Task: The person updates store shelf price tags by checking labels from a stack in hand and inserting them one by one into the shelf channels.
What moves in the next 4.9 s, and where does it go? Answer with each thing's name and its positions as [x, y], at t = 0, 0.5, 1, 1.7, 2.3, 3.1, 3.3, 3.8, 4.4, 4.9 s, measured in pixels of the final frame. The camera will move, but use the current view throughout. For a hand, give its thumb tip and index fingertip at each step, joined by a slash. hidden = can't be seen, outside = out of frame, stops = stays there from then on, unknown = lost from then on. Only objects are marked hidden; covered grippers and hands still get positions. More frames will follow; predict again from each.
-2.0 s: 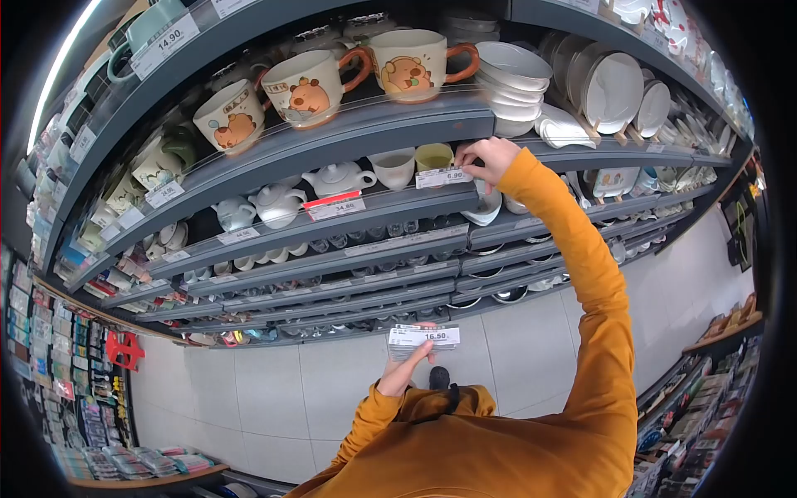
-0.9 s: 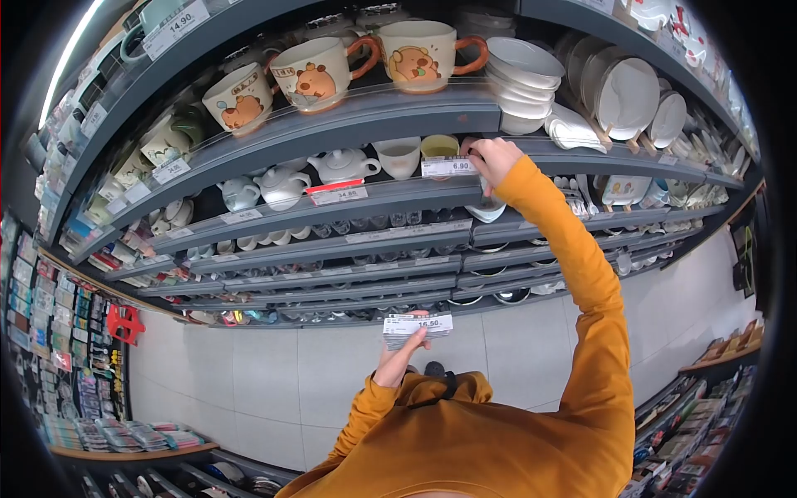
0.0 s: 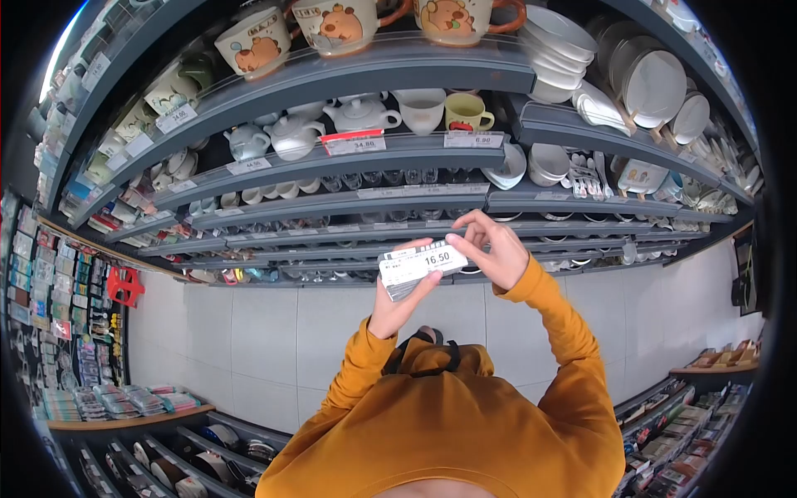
stack of price tags: [420, 268] [423, 276] [416, 286] [380, 323] [349, 371] [563, 401] [579, 377] [622, 284] [649, 260] [668, 263]
16.50 price tag: [423, 263] [427, 270] [422, 280] [389, 319] [361, 364] [558, 391] [593, 373] [645, 282] [643, 190] [640, 193]
13.80 price tag: hidden hidden hidden hidden hidden hidden hidden [625, 281] [649, 257] [668, 260]
left hand: [438, 276]/[427, 244] [446, 288]/[434, 248] [437, 299]/[426, 261] [399, 334]/[392, 303] [359, 385]/[366, 359] [564, 414]/[574, 390] [587, 391]/[591, 370] [630, 294]/[629, 274] [656, 264]/[649, 251] [674, 267]/[666, 255]
right hand: [452, 242]/[462, 233] [457, 253]/[446, 231] [436, 268]/[437, 258] [409, 308]/[408, 292] [379, 367]/[373, 353] [590, 404]/[591, 391] [611, 386]/[613, 373] [660, 294]/[660, 286] [658, 195]/[655, 191] [657, 195]/[653, 192]

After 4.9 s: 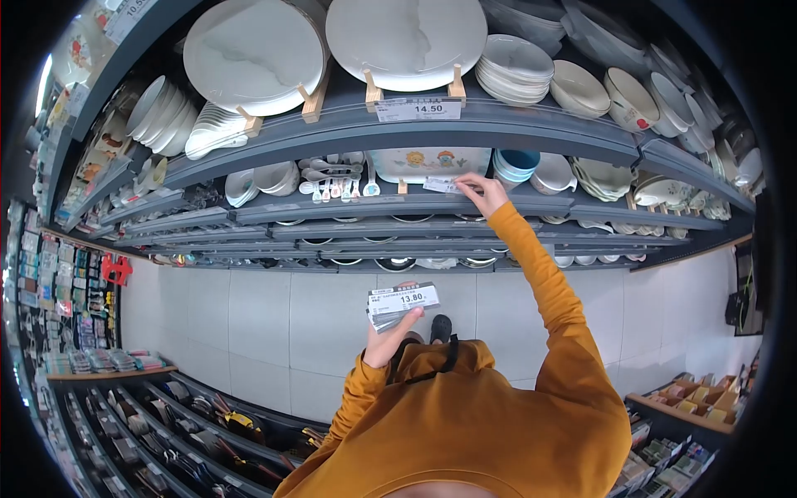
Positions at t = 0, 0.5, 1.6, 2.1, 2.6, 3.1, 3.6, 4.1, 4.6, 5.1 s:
stack of price tags: [402, 303] [421, 302] [484, 303] [517, 293] [483, 282] [297, 321] [160, 360] [137, 319] [127, 308] [142, 342]
16.50 price tag: [443, 184] [427, 198] [435, 198] stops
13.80 price tag: [403, 298] [422, 298] [487, 301] [519, 292] [485, 281] [301, 319] [161, 358] [138, 314] [130, 304] [144, 336]
left hand: [419, 311]/[412, 288] [440, 311]/[431, 286] [493, 326]/[486, 273] [519, 314]/[504, 252] [483, 282]/[487, 262] [290, 322]/[299, 299] [157, 363]/[157, 343] [135, 317]/[138, 302] [125, 305]/[130, 294] [135, 336]/[143, 327]
right hand: [459, 186]/[457, 181] [451, 198]/[450, 193] [496, 288]/[490, 283] [532, 274]/[519, 277] [512, 260]/[501, 251] [323, 315]/[324, 295] [164, 349]/[161, 337] [139, 312]/[138, 298] [131, 306]/[130, 290] [146, 341]/[146, 328]

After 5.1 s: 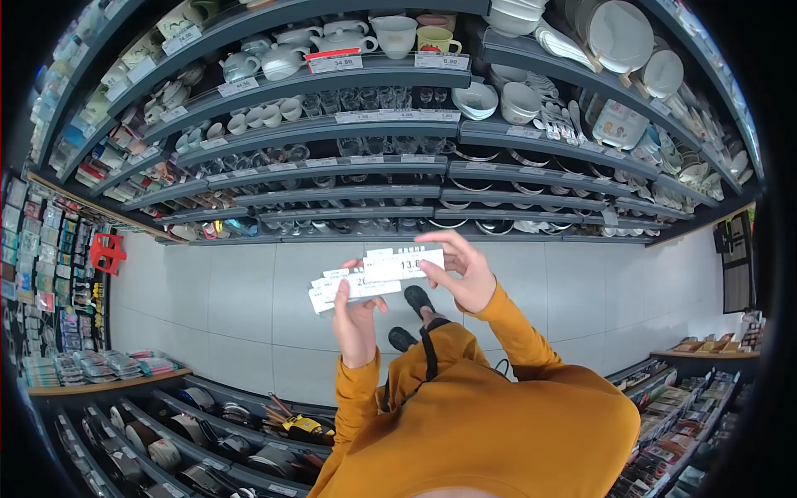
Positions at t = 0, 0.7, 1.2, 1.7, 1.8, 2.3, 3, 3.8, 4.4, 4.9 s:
stack of price tags: [352, 289] [571, 278] [637, 267] [625, 253] [619, 245] [603, 225] [636, 203] [665, 204] [674, 196] [680, 197]
13.80 price tag: [405, 263] [565, 271] [620, 257] [606, 238] [600, 232] [594, 218] [634, 195] [644, 165] [654, 168] [655, 168]
26.50 price tag: [355, 285] [561, 277] [640, 270] [628, 254] [622, 247] [606, 227] [637, 202] [666, 203] [675, 195] [680, 195]
left hand: [336, 279]/[351, 259] [579, 272]/[582, 269] [645, 262]/[642, 259] [632, 242]/[630, 242] [627, 234]/[625, 235] [610, 225]/[608, 221] [642, 202]/[638, 196] [670, 203]/[663, 199] [678, 193]/[671, 189] [684, 196]/[676, 189]
right hand: [424, 269]/[419, 243] [604, 287]/[608, 265] [661, 272]/[664, 250] [650, 251]/[650, 229] [644, 244]/[644, 222] [627, 219]/[625, 207] [659, 198]/[657, 194] [665, 167]/[662, 163] [677, 172]/[676, 167] [686, 199]/[683, 190]

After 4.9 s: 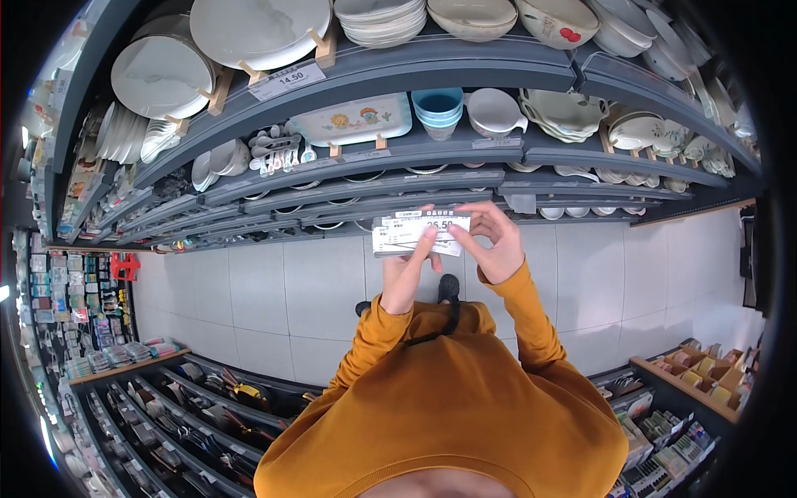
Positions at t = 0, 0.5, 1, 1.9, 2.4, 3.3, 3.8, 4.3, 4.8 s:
stack of price tags: [416, 235] [382, 253] [290, 283] [184, 312] [181, 320] [242, 342] [291, 366] stops
26.50 price tag: [423, 228] [389, 239] [295, 271] [184, 309] [182, 317] [245, 340] [308, 359] [309, 362] [305, 366]
left hand: [431, 231]/[429, 211] [392, 257]/[405, 246] [293, 289]/[308, 275] [183, 315]/[188, 296] [182, 324]/[186, 307] [242, 347]/[253, 340] [297, 372]/[310, 362] stops
right hand: [453, 233]/[457, 210] [416, 242]/[421, 228] [309, 280]/[317, 273] [192, 321]/[189, 302] [191, 334]/[185, 312] [259, 358]/[256, 335] [331, 372]/[333, 348] [334, 372]/[335, 352] [330, 378]/[328, 358]

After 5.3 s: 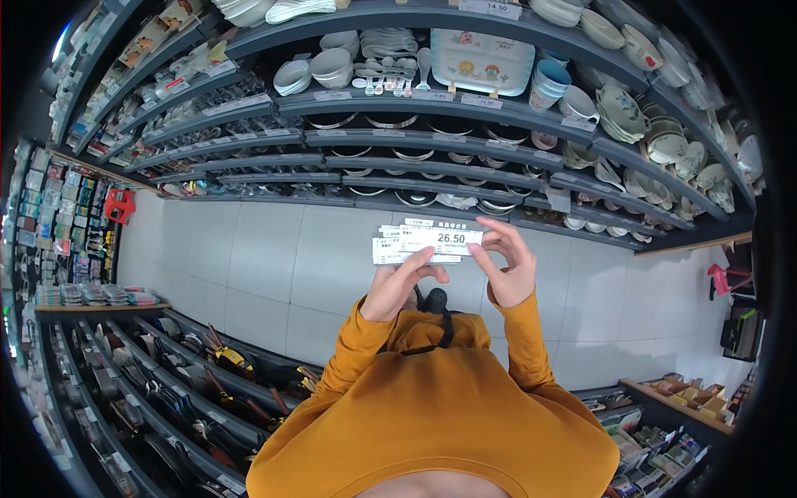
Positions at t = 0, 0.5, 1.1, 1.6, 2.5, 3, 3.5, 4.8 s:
stack of price tags: [413, 248] [416, 255] [420, 263] [429, 276] [267, 313] [242, 312] [272, 299] [543, 252]
26.50 price tag: [441, 238] [450, 242] [449, 254] [458, 271] [280, 311] [257, 305] [302, 295] [590, 246]
14.50 price tag: hidden hidden hidden hidden hidden [243, 313] [273, 300] [544, 252]
right hand: [472, 250]/[479, 220] [483, 255]/[490, 227] [485, 267]/[490, 241] [492, 291]/[501, 261] [292, 324]/[299, 299] [268, 321]/[275, 298] [315, 315]/[327, 290] [599, 266]/[610, 247]

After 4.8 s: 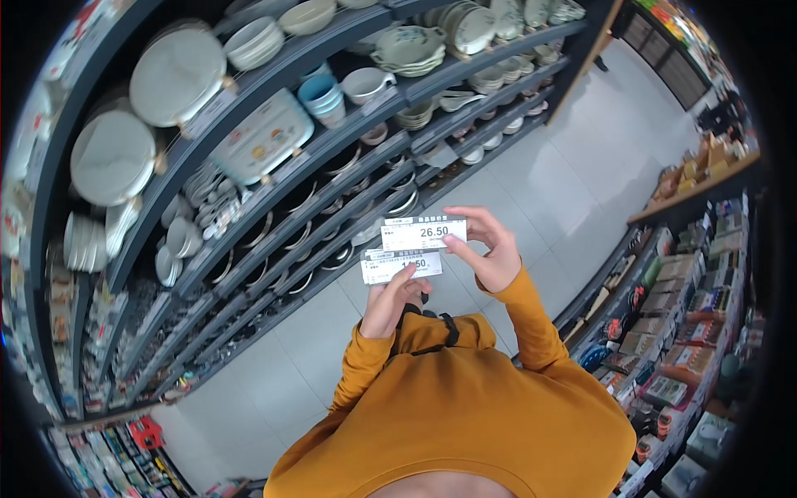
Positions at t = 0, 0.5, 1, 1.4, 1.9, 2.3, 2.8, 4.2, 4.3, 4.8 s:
stack of price tags: [401, 265] [444, 143] [482, 87] [553, 68] [584, 65] [575, 66] [570, 75] [582, 61] stops
26.50 price tag: [423, 233] [460, 106] [499, 46] [563, 32] [576, 27] [543, 27] [521, 31] [546, 23] stops
14.50 price tag: [402, 265] [445, 145] [482, 87] [553, 68] [583, 64] [574, 65] [569, 74] [583, 53] stops
left hand: [408, 266]/[416, 255] [452, 142]/[459, 134] [489, 85]/[490, 83] [558, 66]/[550, 64] [588, 62]/[578, 59] [581, 63]/[572, 64] [574, 70]/[563, 71] [584, 57]/[580, 58] stops
right hand: [449, 239]/[446, 210] [490, 115]/[480, 100] [518, 55]/[506, 45] [569, 40]/[558, 33] [580, 32]/[571, 26] [547, 30]/[544, 28] [523, 31]/[520, 30] [590, 50]/[583, 45] stops

